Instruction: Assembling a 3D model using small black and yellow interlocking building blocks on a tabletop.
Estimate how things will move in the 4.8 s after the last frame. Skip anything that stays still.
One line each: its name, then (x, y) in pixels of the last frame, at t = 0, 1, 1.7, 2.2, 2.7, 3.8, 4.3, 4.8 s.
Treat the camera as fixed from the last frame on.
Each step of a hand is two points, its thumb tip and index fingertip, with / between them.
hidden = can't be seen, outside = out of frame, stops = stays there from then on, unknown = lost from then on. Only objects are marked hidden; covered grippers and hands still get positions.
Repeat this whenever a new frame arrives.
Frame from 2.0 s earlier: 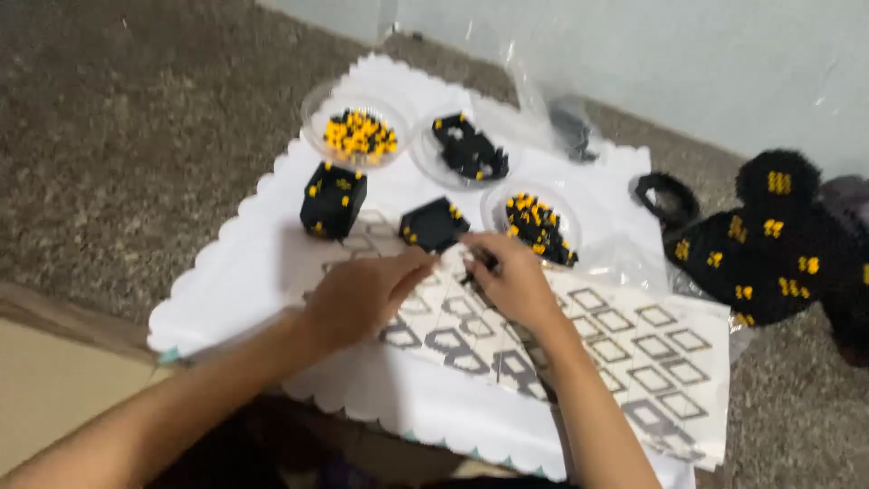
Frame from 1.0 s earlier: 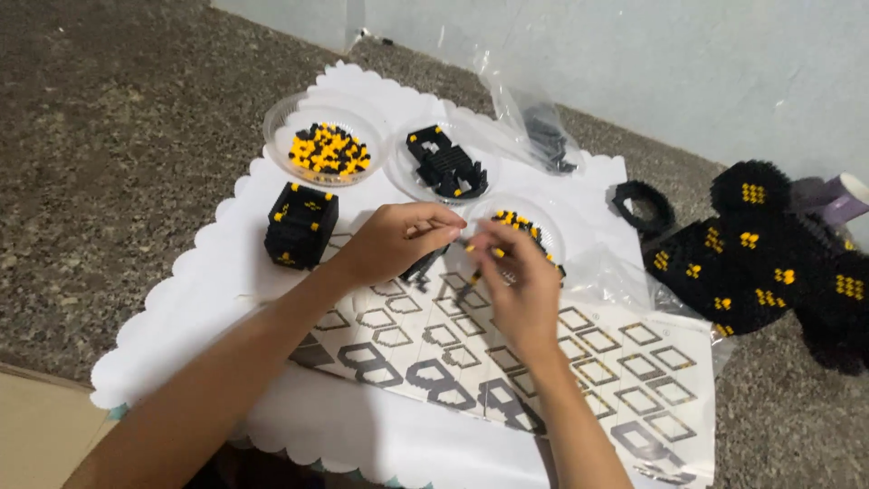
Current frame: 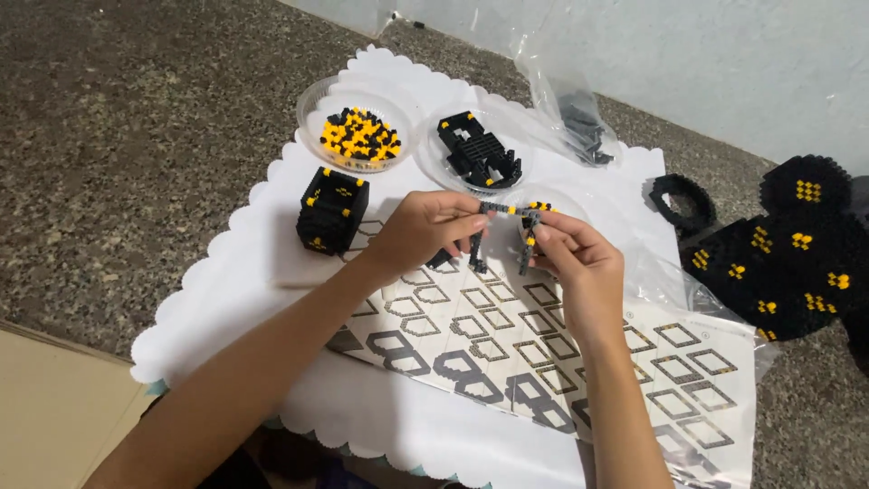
U-shaped black and yellow block frame: (506, 213) (506, 217) (503, 207) (491, 189) stops
left hand: (486, 221)/(488, 213) (484, 223)/(490, 221) (481, 208)/(486, 209) (469, 194)/(474, 193) (468, 189)/(470, 189) (471, 192)/(472, 194) stops
right hand: (539, 233)/(540, 218) (541, 234)/(539, 220) (536, 234)/(535, 217) (584, 223)/(588, 211) (563, 255)/(582, 223) (578, 252)/(578, 219) (570, 251)/(570, 224) (565, 262)/(567, 230)

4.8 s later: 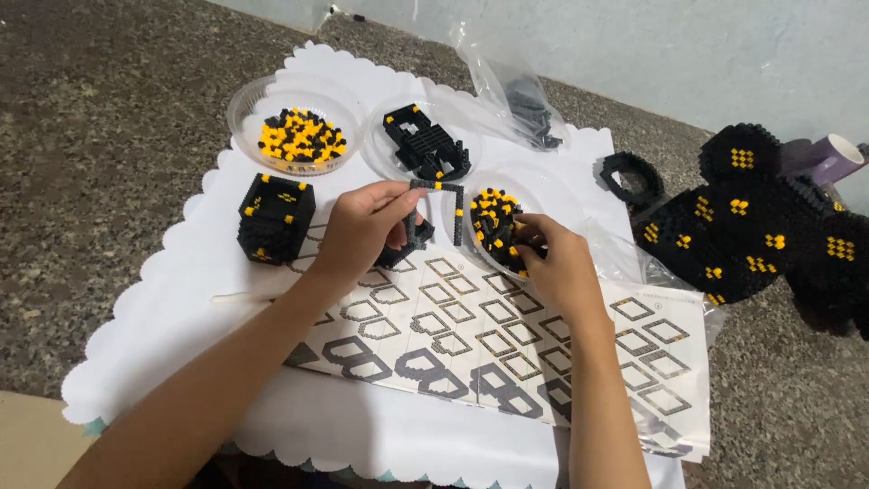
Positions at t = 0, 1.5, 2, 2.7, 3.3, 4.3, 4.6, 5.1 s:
right hand: (519, 250)/(519, 217) (516, 255)/(513, 222) (520, 244)/(533, 203) (534, 242)/(538, 187) (489, 241)/(485, 205) (525, 228)/(515, 195) (536, 222)/(516, 196) (544, 224)/(514, 191)

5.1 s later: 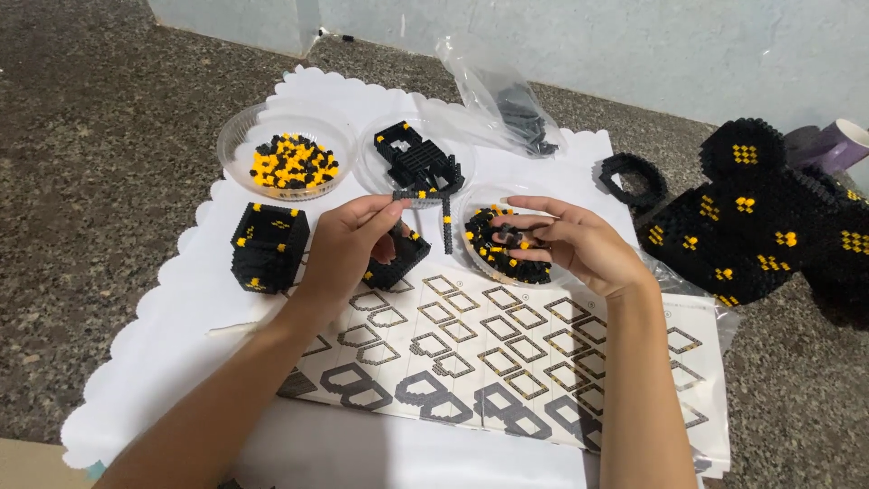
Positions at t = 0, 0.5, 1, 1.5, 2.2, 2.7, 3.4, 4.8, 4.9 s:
U-shaped black and yellow block frame: (421, 198) (421, 199) (425, 201) (427, 203) (425, 202) (428, 205) (406, 173) (413, 186) (413, 186)
small black building block: hidden hidden hidden (509, 233) (517, 228) (517, 237) hidden (424, 266) (424, 266)
left hand: (395, 204)/(403, 200) (395, 204)/(403, 202) (400, 207)/(409, 210) (404, 210)/(412, 212) (402, 209)/(409, 210) (405, 211)/(413, 213) (380, 197)/(392, 187) (414, 260)/(421, 224) (413, 259)/(420, 226)
right hand: (539, 235)/(507, 203) (540, 220)/(509, 204) (493, 263)/(489, 240) (505, 235)/(497, 228) (526, 231)/(495, 217) (521, 254)/(516, 180) (429, 275)/(412, 260) (427, 276)/(420, 263) (428, 277)/(421, 266)

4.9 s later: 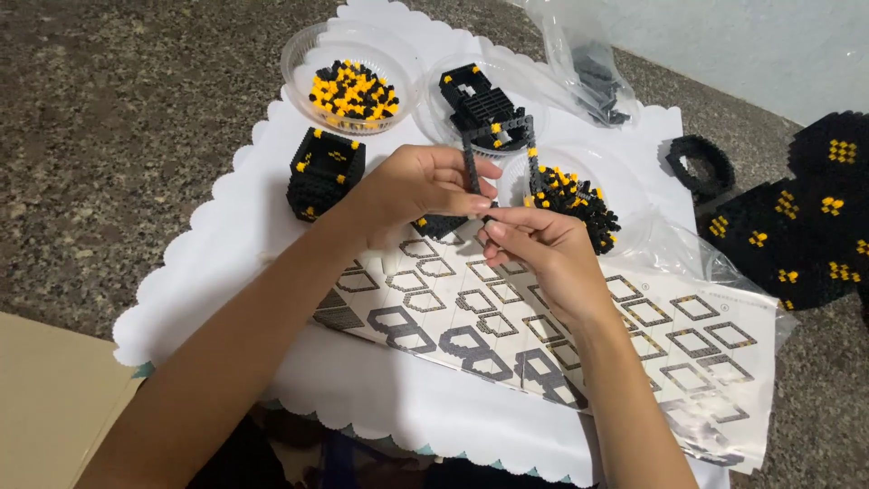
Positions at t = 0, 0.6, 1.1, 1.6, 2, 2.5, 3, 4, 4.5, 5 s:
U-shaped black and yellow block frame: (497, 129) (510, 122) (524, 129) stops
right hand: (492, 230)/(482, 218) (499, 232)/(489, 218) stops

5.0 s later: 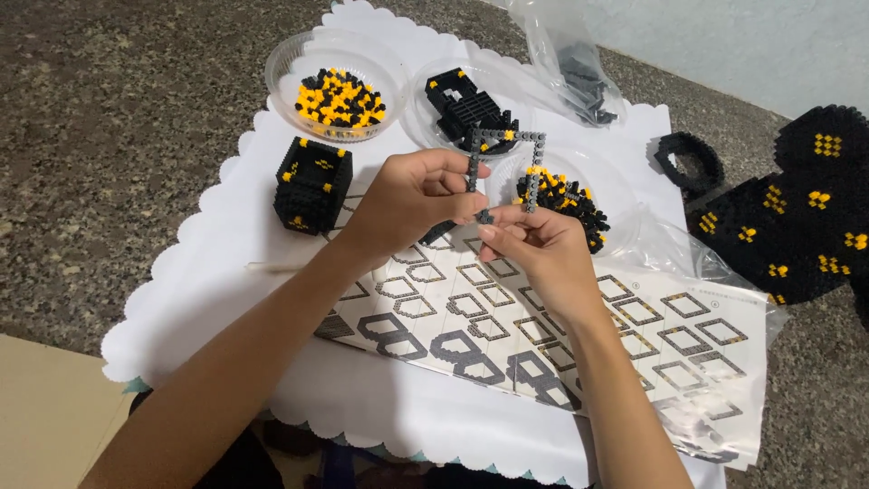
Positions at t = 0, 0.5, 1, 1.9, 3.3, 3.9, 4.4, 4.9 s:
U-shaped black and yellow block frame: (508, 137) (503, 135) (506, 138) (513, 138) (474, 258) stops
small white plastic mallet: (272, 266) (272, 266) (272, 266) (272, 266) (446, 279) (432, 299) (437, 264) (435, 290)
left hand: (482, 203)/(476, 178) (481, 200)/(480, 182) (485, 203)/(483, 183) (487, 206)/(485, 191) (426, 278)/(440, 263) (419, 290)/(420, 300) (411, 259)/(434, 259) (427, 271)/(427, 284)
right hand: (484, 235)/(483, 221) (486, 231)/(486, 220) (483, 232)/(481, 222) (484, 223)/(483, 223) (463, 314)/(473, 243) stops

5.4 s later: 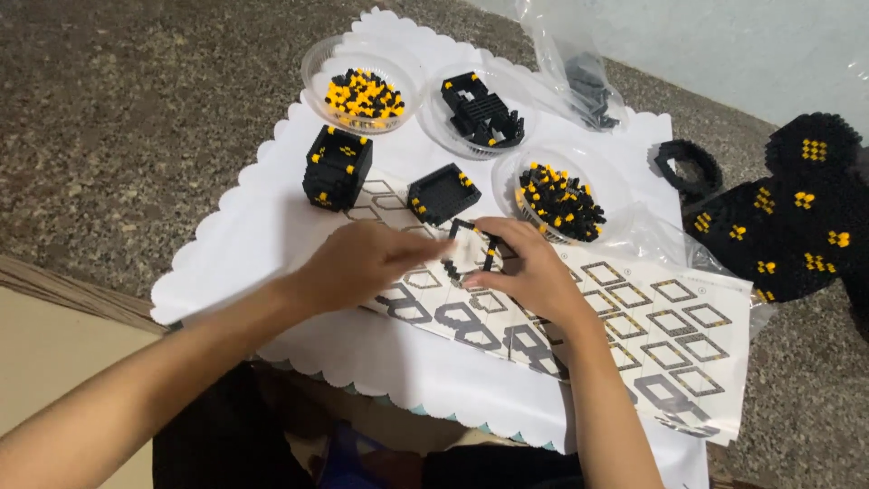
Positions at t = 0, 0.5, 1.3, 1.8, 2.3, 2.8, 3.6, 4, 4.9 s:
U-shaped black and yellow block frame: (474, 232) (475, 231) (467, 226) (466, 226) (465, 225) (501, 200) (507, 175) stops
small white plastic mallet: (445, 249) (432, 254) (387, 237) (326, 233) stops
left hand: (431, 250)/(447, 246) (417, 257)/(434, 250) (375, 234)/(386, 229) (394, 278)/(409, 271) (395, 275)/(407, 270) (471, 234)/(470, 232) (471, 213)/(470, 205) (470, 213)/(471, 204) (479, 215)/(477, 207)
right hand: (465, 283)/(474, 224) (466, 284)/(475, 225) (457, 279)/(463, 222) (463, 278)/(469, 225) (463, 279)/(468, 225) (506, 239)/(524, 197) (496, 248)/(498, 209) (489, 258)/(496, 211) (486, 251)/(494, 210)

